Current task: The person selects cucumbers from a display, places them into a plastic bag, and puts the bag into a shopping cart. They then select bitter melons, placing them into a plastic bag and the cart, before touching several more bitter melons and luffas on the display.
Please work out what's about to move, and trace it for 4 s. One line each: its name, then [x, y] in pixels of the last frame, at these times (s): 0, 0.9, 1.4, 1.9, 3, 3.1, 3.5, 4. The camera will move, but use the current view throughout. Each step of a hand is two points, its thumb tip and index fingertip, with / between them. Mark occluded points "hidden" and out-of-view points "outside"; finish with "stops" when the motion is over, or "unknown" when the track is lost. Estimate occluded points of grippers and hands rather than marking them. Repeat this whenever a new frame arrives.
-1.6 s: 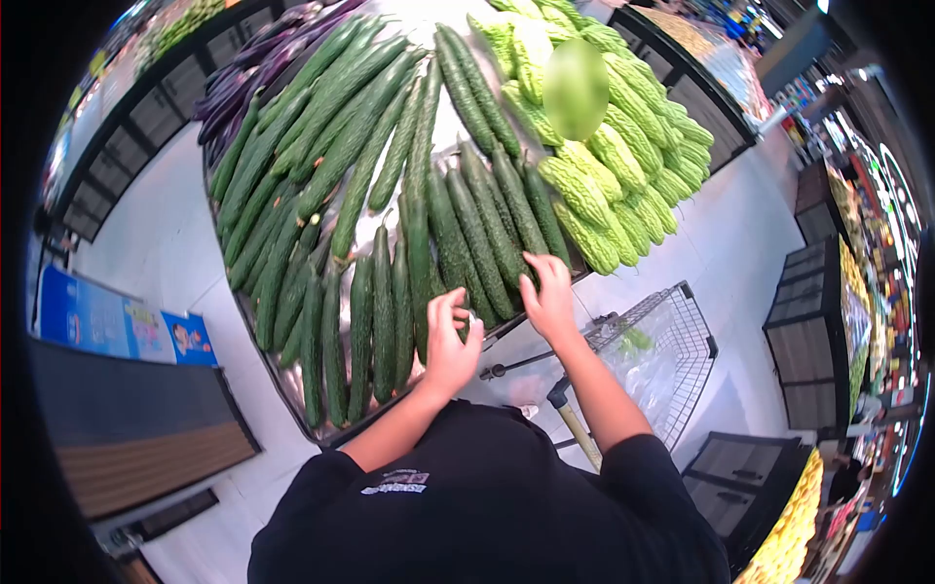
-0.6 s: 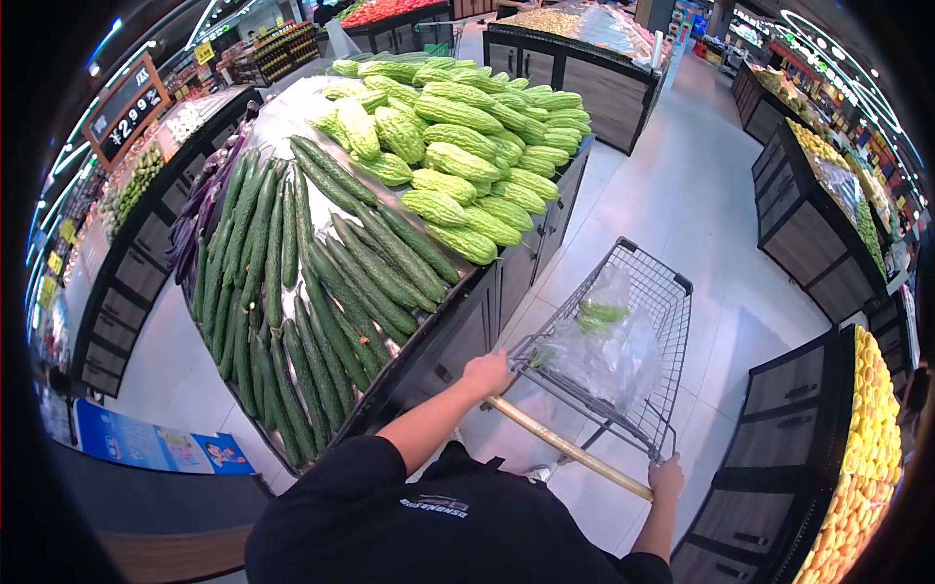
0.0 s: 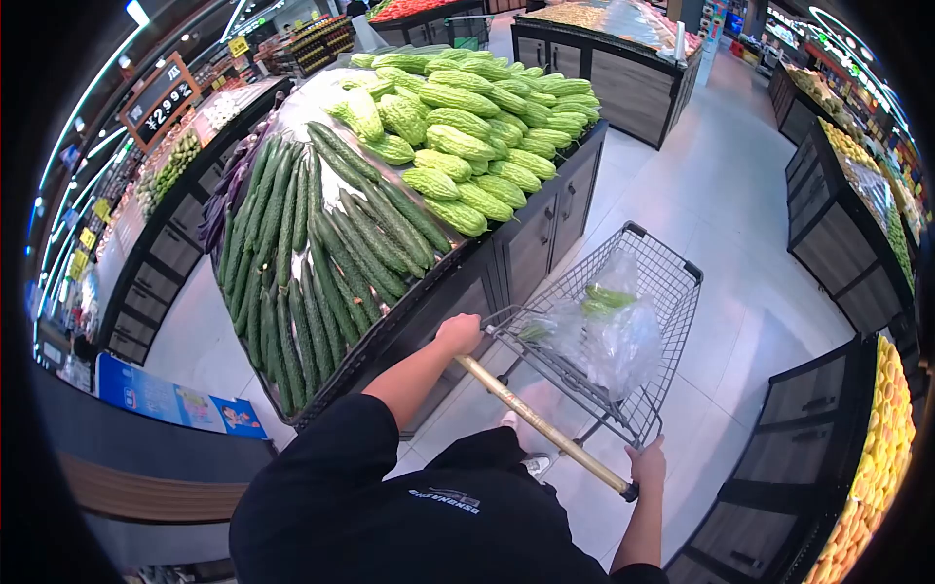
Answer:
wire shopping cart: [602, 336] [619, 282] [607, 260] [606, 246] [635, 187] [629, 182] [635, 167] [644, 176]
clear plastic bag: [609, 292] [609, 292] [609, 292] [609, 292] [625, 231] [624, 234] [629, 219] [656, 136]
green bitter melon: hidden hidden hidden hidden [627, 222] [625, 225] [631, 207] [655, 122]
large green bitter melon: hidden hidden hidden hidden [622, 234] [621, 237] [623, 218] [648, 132]
left hand: [478, 333]/[473, 331] [504, 291]/[504, 285] [513, 278]/[513, 273] [527, 265]/[527, 259] [543, 239]/[544, 235] [544, 237]/[546, 233] [555, 232]/[555, 229] [564, 228]/[563, 221]
right hand: [626, 451]/[665, 435] [647, 414]/[672, 387] [654, 396]/[671, 376] [667, 374]/[681, 356] [632, 207]/[642, 193] [631, 205]/[637, 191] [645, 199]/[648, 200] [663, 113]/[668, 113]

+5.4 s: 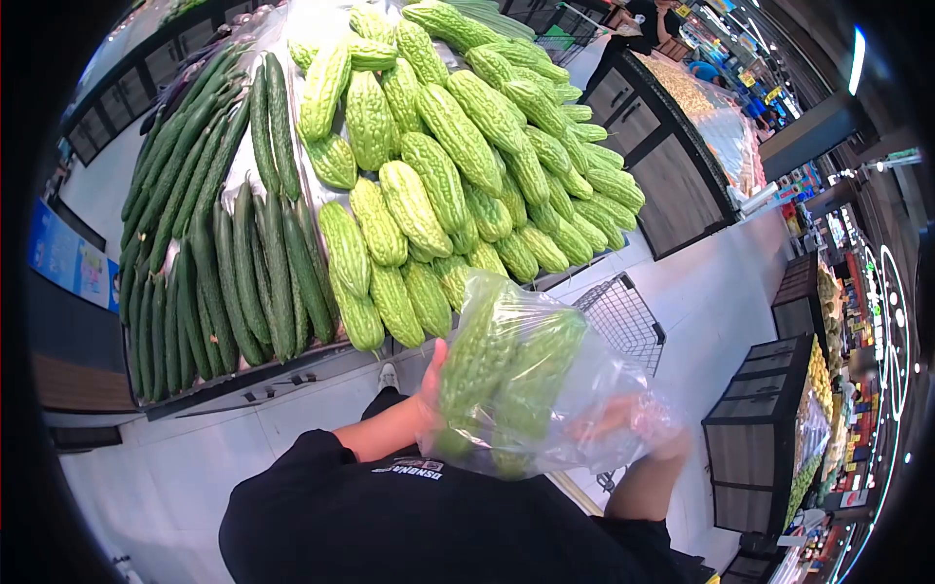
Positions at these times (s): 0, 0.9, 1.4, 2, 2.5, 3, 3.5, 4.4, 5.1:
clear plastic bag: [533, 377] [477, 282] [516, 283] [492, 258] [350, 265] [349, 276] [370, 258] [435, 293] [443, 303]
green bitter melon: [538, 383] [521, 293] [543, 296] [585, 305] [470, 132] [402, 101] [413, 111] stops
large green bitter melon: [472, 365] [446, 294] [469, 290] [410, 271] [273, 306] [291, 305] [317, 285] [417, 307] [430, 308]
left hand: [436, 334]/[500, 340] [418, 281]/[456, 273] [453, 274]/[478, 252] [383, 260]/[435, 248] [228, 312]/[262, 272] [233, 311]/[278, 268] [259, 277]/[313, 247] [388, 270]/[413, 265] [405, 277]/[428, 274]
right hand: [636, 426]/[588, 414] [491, 326]/[495, 293] [513, 316]/[531, 277] [625, 309]/[600, 285] [456, 103]/[476, 97] [388, 100]/[427, 66] [499, 258]/[469, 264] [474, 274]/[501, 240] [470, 291]/[466, 278]

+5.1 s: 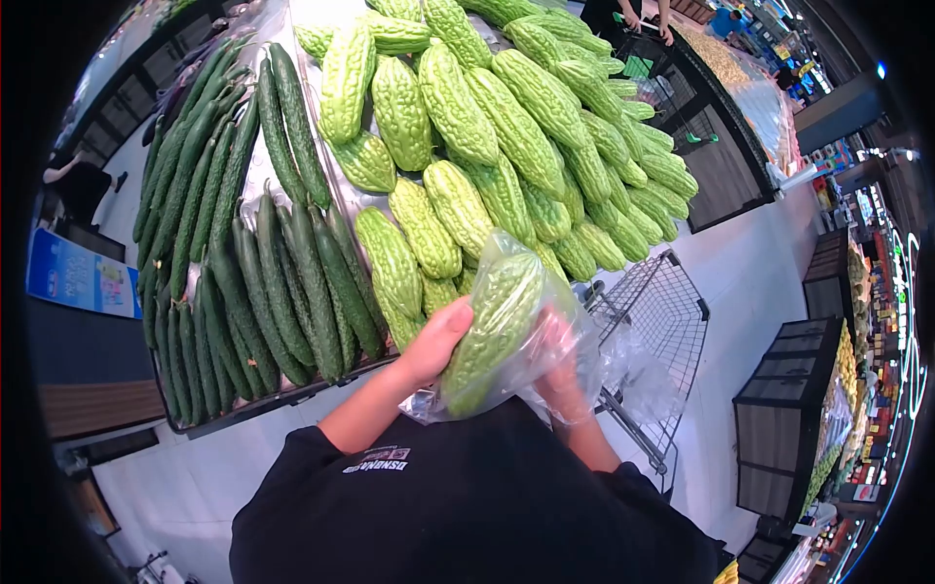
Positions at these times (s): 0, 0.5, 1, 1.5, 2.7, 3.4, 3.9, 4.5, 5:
clear plastic bag: [511, 333] [513, 358] [542, 369] [596, 394] [627, 408] [644, 415] [639, 420] [662, 389] [671, 370]
large green bitter melon: [492, 330] [491, 356] [533, 363] [583, 391] [608, 405] [632, 411] [634, 420] [653, 382] [638, 337]
left hand: [469, 308]/[490, 294] [539, 288]/[522, 259] [572, 295]/[555, 312] [605, 325]/[615, 337] [624, 345]/[626, 357] [655, 348]/[650, 360] [652, 356]/[645, 351] [651, 393]/[640, 367] [631, 350]/[627, 330]
right hand: [541, 320]/[532, 298] [529, 321]/[513, 309] [591, 354]/[544, 330] [631, 371]/[622, 360] [653, 391]/[658, 381] [657, 398]/[645, 383] [661, 403]/[649, 390] [676, 388]/[671, 371] [672, 407]/[648, 397]

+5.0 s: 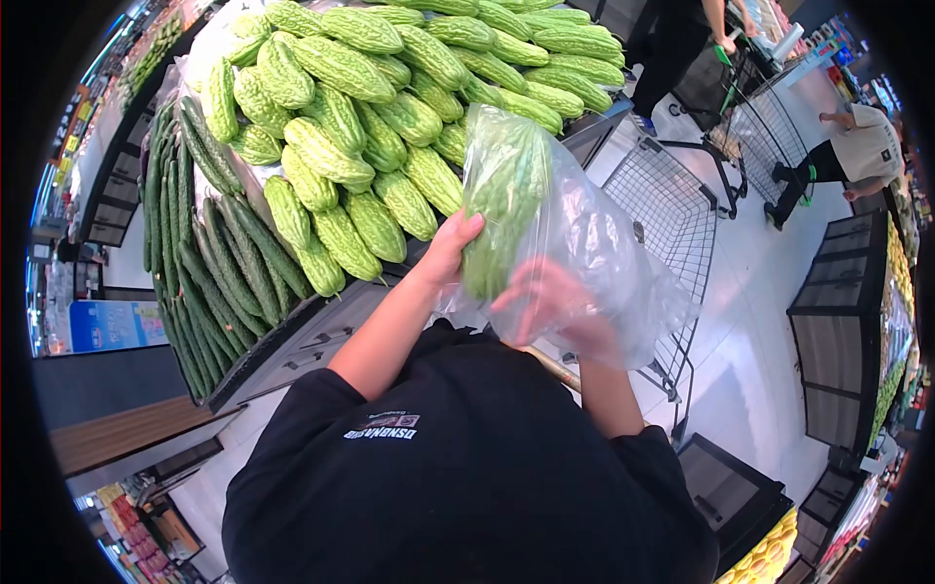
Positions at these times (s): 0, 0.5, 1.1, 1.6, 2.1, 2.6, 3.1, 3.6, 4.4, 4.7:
clear plastic bag: [548, 234] [547, 226] [608, 268] [583, 274] [591, 291] [608, 304] [633, 280] [633, 257] stops
large green bitter melon: [505, 204] [511, 182] [601, 221] [574, 235] [578, 284] [611, 329] [626, 385] [547, 333] [284, 202] [279, 185]
left hand: [479, 218]/[502, 203] [480, 232]/[489, 184] [503, 288]/[492, 279] [498, 258]/[491, 260] [526, 231]/[525, 242] [577, 262]/[579, 265] [606, 244]/[594, 224] [522, 320]/[546, 295] [258, 210]/[280, 206] [268, 204]/[257, 198]
right hand: [551, 284]/[518, 274] [462, 287]/[486, 226] [518, 287]/[544, 251] [566, 295]/[545, 280] [587, 302]/[563, 304] [618, 337]/[597, 340] [637, 417]/[628, 407] [586, 350]/[558, 339] [287, 235]/[309, 197] [278, 214]/[289, 169]

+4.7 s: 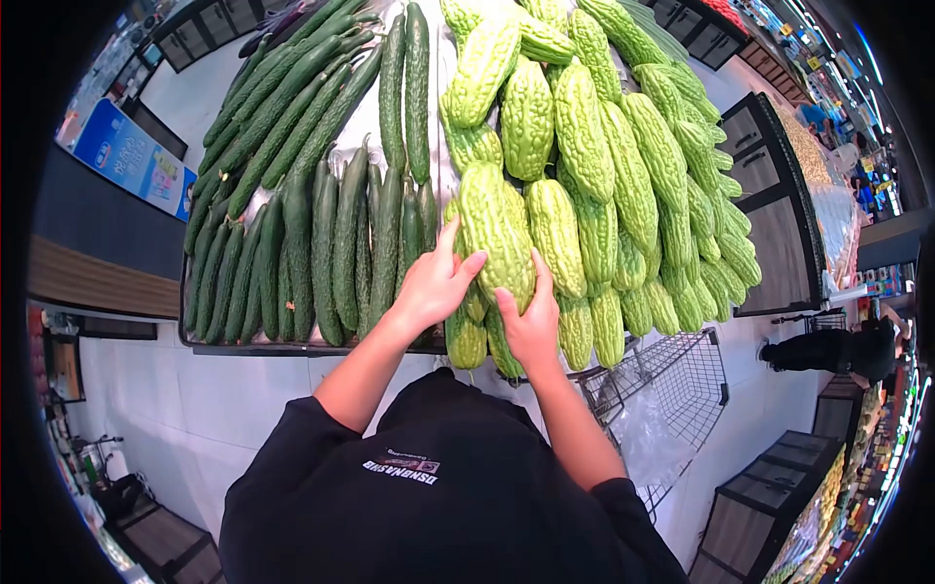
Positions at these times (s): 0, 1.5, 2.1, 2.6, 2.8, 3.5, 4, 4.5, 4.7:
wire shopping cart: [657, 406] [657, 418] [671, 417] [680, 416] [683, 418] [683, 395] stops
large green bitter melon: [495, 237] [496, 235] [496, 235] [496, 235] [496, 235] [495, 236] [491, 244] [538, 256] [495, 234]
left hand: [482, 256]/[451, 221] [592, 447]/[601, 415] [627, 418]/[639, 399] [636, 403]/[649, 390] [639, 402]/[645, 392] [535, 296]/[491, 261] [497, 253]/[450, 206] [534, 298]/[493, 233] [507, 250]/[470, 198]
right hand: [499, 287]/[539, 248] [645, 516]/[663, 514] [666, 504]/[673, 502] [671, 497]/[678, 494] [673, 495]/[678, 493] [643, 428]/[642, 418] [538, 324]/[546, 289] [536, 303]/[554, 262] [495, 305]/[529, 234]

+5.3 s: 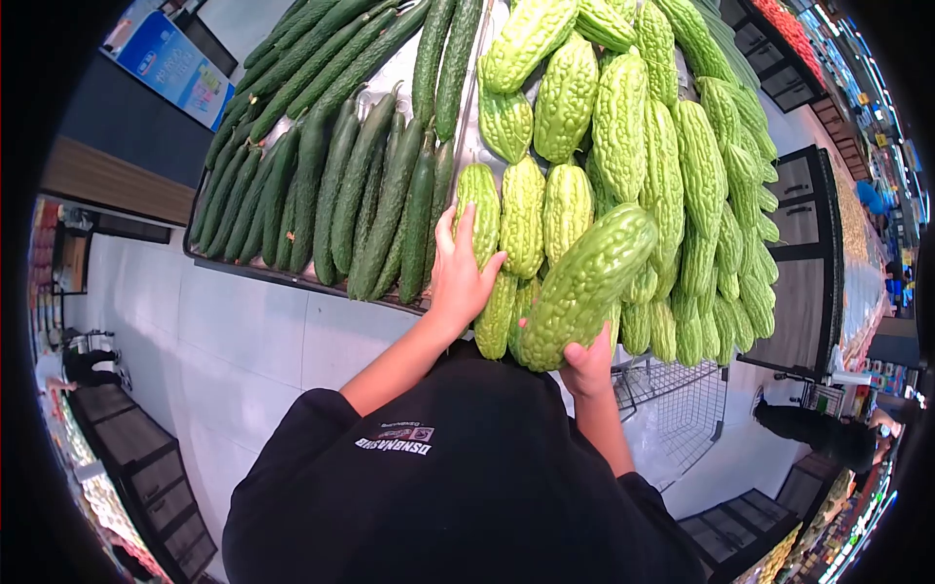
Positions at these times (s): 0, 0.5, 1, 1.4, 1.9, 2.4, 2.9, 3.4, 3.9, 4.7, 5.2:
large green bitter melon: [587, 286] [565, 287] [484, 210] [479, 205] [476, 207] [517, 177] stops
pale green bitter melon: [529, 39] [529, 39] [529, 39] [529, 39] [529, 39] [529, 39] [529, 39] [533, 8] [545, 13] [563, 32] [563, 32]
left hand: [498, 255]/[469, 207] [492, 243]/[492, 208] [475, 218]/[459, 183] [459, 204]/[450, 173] [484, 222]/[449, 172] [516, 201]/[492, 145] [520, 180]/[483, 115] [556, 31]/outside [562, 48]/outside [628, 198]/[658, 177] [626, 200]/[655, 170]
right hand: [571, 349]/[568, 282] [551, 348]/[553, 289] [482, 240]/[519, 200] [471, 224]/[514, 177] [536, 308]/[555, 287] [509, 253]/[549, 221] [513, 264]/[556, 230] [539, 339]/[548, 314] [573, 324]/[579, 298] [687, 211]/[734, 192] [704, 201]/[734, 182]

